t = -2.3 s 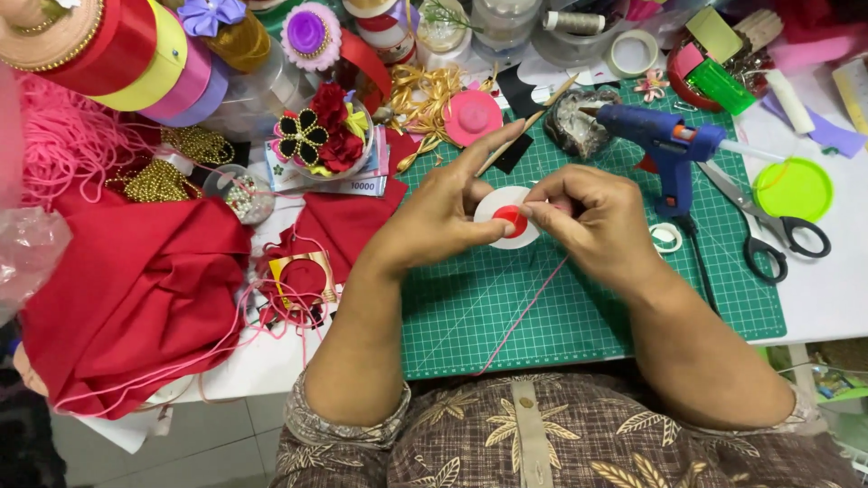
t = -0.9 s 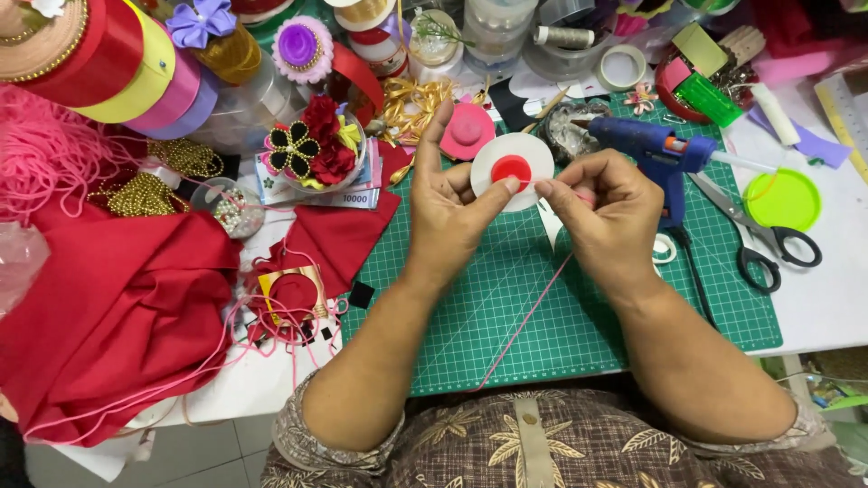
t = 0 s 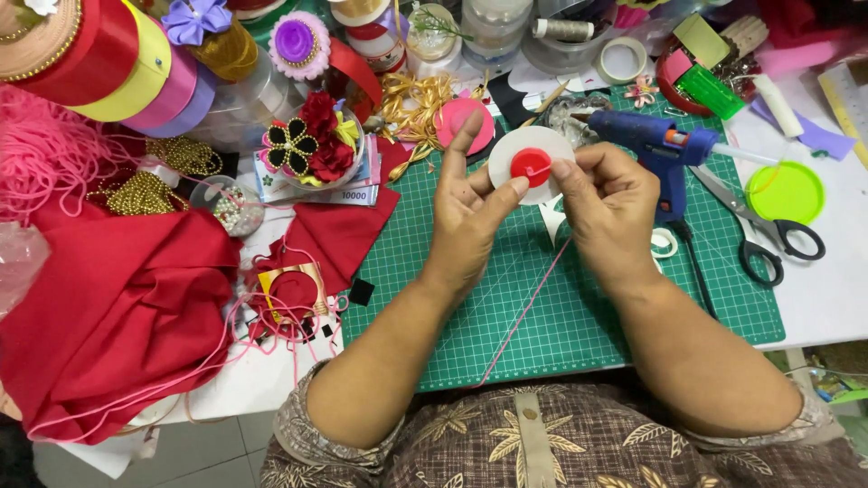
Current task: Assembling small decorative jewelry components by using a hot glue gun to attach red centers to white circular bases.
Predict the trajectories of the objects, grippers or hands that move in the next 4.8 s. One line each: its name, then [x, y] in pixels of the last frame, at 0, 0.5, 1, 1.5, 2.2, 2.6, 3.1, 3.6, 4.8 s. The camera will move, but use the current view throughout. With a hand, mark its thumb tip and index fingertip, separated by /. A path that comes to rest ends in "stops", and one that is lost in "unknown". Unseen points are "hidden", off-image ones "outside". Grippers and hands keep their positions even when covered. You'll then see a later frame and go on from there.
white disc with red center: [530, 165] [514, 168] [507, 207] [528, 178] [500, 170] [498, 169] [516, 168] [522, 174] [523, 166]
pink cord strand: [537, 291] [536, 297] [535, 302] [538, 293] [533, 298] [533, 299] [455, 283] [480, 289] [485, 286]
blue hot glue gun: [655, 142] [655, 142] [655, 142] [655, 142] [655, 142] [655, 142] [655, 142] [651, 140] [621, 248]
left hand: [526, 183]/[479, 112] [521, 179]/[451, 107] [508, 217]/[491, 104] [524, 195]/[480, 103] [507, 179]/[443, 96] [506, 177]/[437, 88] [512, 183]/[458, 93] [518, 187]/[461, 97] [525, 185]/[465, 95]
right hand: [557, 159]/[555, 168] [542, 171]/[561, 159] [524, 195]/[542, 168] [551, 165]/[551, 171] [535, 177]/[550, 179] [540, 179]/[556, 189] [665, 218]/[687, 228] [648, 166]/[655, 161] [611, 271]/[630, 248]

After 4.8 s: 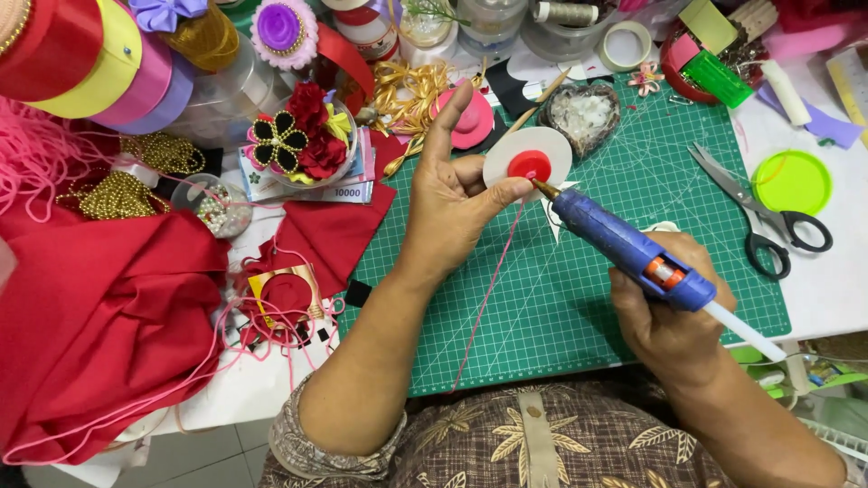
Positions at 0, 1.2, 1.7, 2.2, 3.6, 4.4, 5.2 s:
white disc with red center: [528, 163] [528, 164] [529, 164] [532, 167] [508, 153] [491, 135] [480, 134]
pink cord strand: [488, 290] [487, 291] [486, 291] [486, 293] [476, 285] [463, 281] [523, 272]
blue hot glue gun: [631, 248] [627, 248] [630, 246] [631, 243] [659, 121] [645, 135] [645, 135]
left hand: [530, 183]/[464, 87] [533, 184]/[466, 88] [533, 185]/[465, 89] [535, 188]/[471, 92] [510, 168]/[438, 85] [492, 153]/[415, 84] [484, 152]/[400, 72]
right hand: [619, 271]/[639, 247] [617, 272]/[638, 244] [619, 270]/[641, 244] [620, 265]/[644, 242] [650, 151]/[649, 147] [474, 267]/[466, 236] [534, 188]/[543, 163]

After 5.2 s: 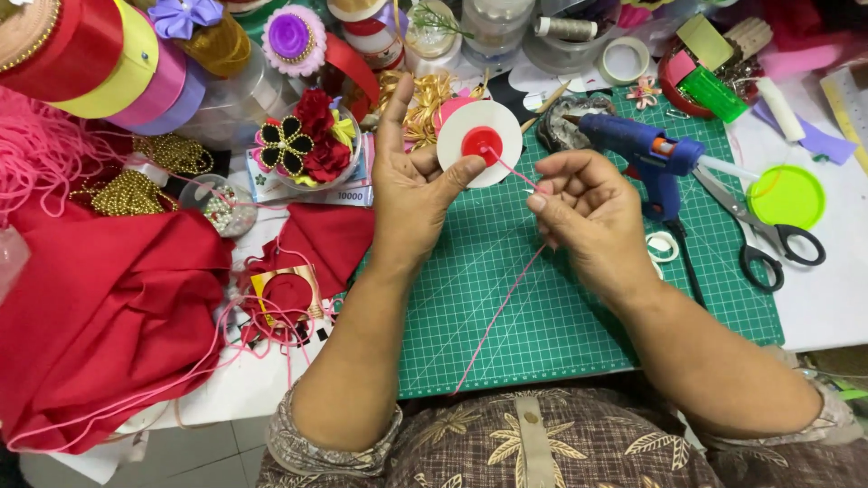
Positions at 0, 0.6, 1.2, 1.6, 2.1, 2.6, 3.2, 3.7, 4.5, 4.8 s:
white disc with red center: [480, 144] [506, 160] [508, 161] [509, 162] [509, 163] [506, 167] [518, 183] [517, 188] [516, 197] [527, 184]
pink cord strand: [519, 278] [514, 299] [512, 299] [509, 305] [511, 305] [521, 304] [532, 302] [528, 299] stops
left hand: [484, 161]/[405, 82] [516, 182]/[437, 91] [518, 183]/[442, 93] [519, 185]/[445, 96] [513, 179]/[443, 96] [508, 179]/[436, 94] [524, 194]/[450, 94] [526, 196]/[460, 95] [523, 204]/[482, 101] [520, 195]/[472, 105]
right hand: [532, 197]/[541, 173] [530, 196]/[532, 172] [525, 201]/[528, 173] [523, 201]/[526, 171] [524, 199]/[524, 173] [534, 188]/[546, 186] [545, 177]/[557, 187] [539, 179]/[552, 190] [534, 193]/[544, 197] [543, 182]/[557, 186]

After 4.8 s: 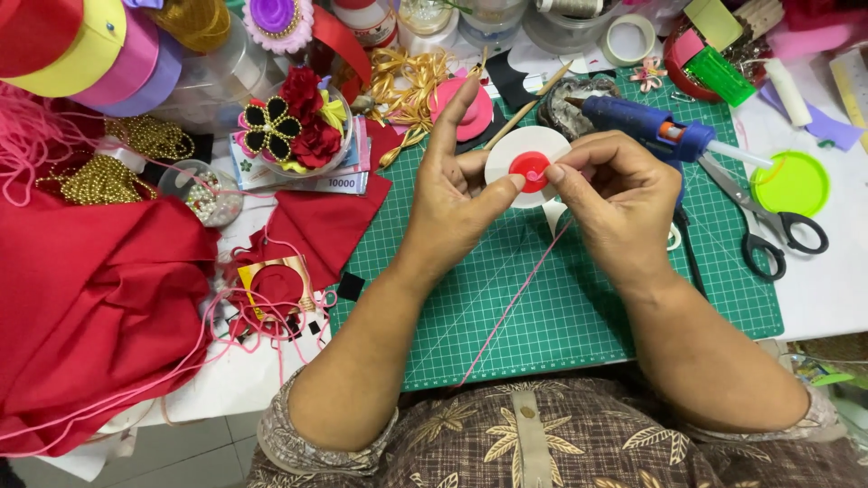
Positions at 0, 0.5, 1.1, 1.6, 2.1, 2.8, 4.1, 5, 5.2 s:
white disc with red center: [529, 168] [528, 163] [515, 173] [509, 185] [514, 192] [512, 195] [521, 163] stops
left hand: [522, 179]/[471, 83] [533, 179]/[460, 94] [523, 183]/[458, 74] [518, 197]/[478, 79] [514, 205]/[494, 93] [521, 196]/[490, 90] [515, 170]/[519, 121] [535, 177]/[513, 116] [533, 175]/[505, 114]
right hand: [546, 166]/[561, 170] [546, 164]/[561, 168] [542, 167]/[549, 171] [531, 174]/[541, 184] [530, 182]/[541, 189] [529, 183]/[540, 189] [540, 167]/[555, 173] [538, 168]/[556, 175] [535, 170]/[553, 180]

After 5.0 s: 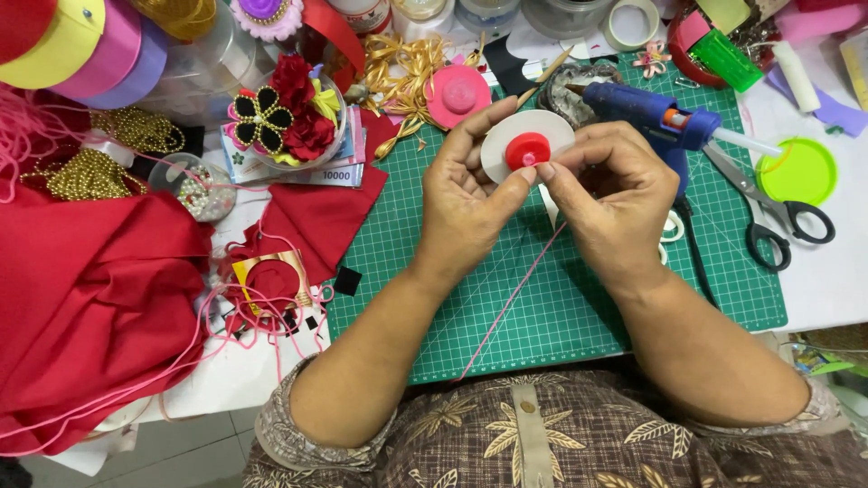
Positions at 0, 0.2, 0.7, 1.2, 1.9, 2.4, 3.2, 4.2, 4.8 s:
white disc with red center: [526, 149] [524, 149] [522, 152] [515, 167] [507, 205] [506, 218] [556, 157] [506, 157] [515, 185]
left hand: [535, 168]/[511, 104] [533, 165]/[503, 102] [530, 167]/[473, 79] [522, 180]/[472, 65] [516, 216]/[508, 93] [517, 228]/[518, 114] [496, 178]/[502, 93] [516, 162]/[423, 48] [523, 195]/[483, 59]
right hand: [538, 158]/[556, 166] [535, 161]/[553, 170] [535, 161]/[551, 170] [543, 159]/[548, 157] [519, 199]/[543, 189] [513, 214]/[540, 185] [569, 155]/[621, 130] [535, 168]/[582, 135] [537, 172]/[573, 148]

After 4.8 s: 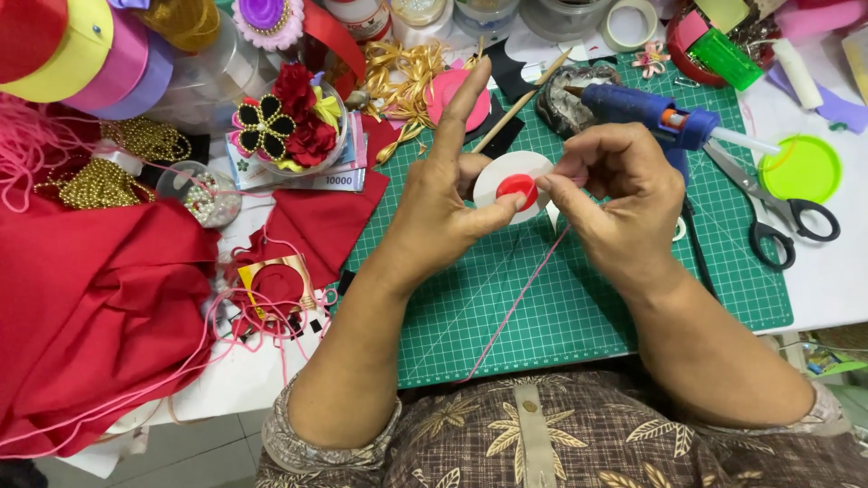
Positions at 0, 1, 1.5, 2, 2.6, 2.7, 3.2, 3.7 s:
white disc with red center: [515, 188] [531, 185] [542, 162] [508, 155] [512, 176] [512, 178] [514, 189] [526, 180]
pink cord strand: [529, 283] [538, 278] [541, 280] [541, 290] [539, 302] [539, 302] [536, 290] [536, 286]
left hand: [523, 199]/[481, 66] [540, 192]/[467, 66] [545, 186]/[474, 103] [517, 171]/[427, 68] [518, 187]/[468, 68] [518, 190]/[471, 72] [518, 203]/[490, 79] [532, 192]/[486, 80]
right hand: [537, 175]/[572, 151] [555, 166]/[580, 128] [568, 161]/[614, 130] [541, 168]/[585, 145] [528, 179]/[563, 149] [529, 179]/[563, 149] [528, 187]/[555, 140] [536, 180]/[569, 138]

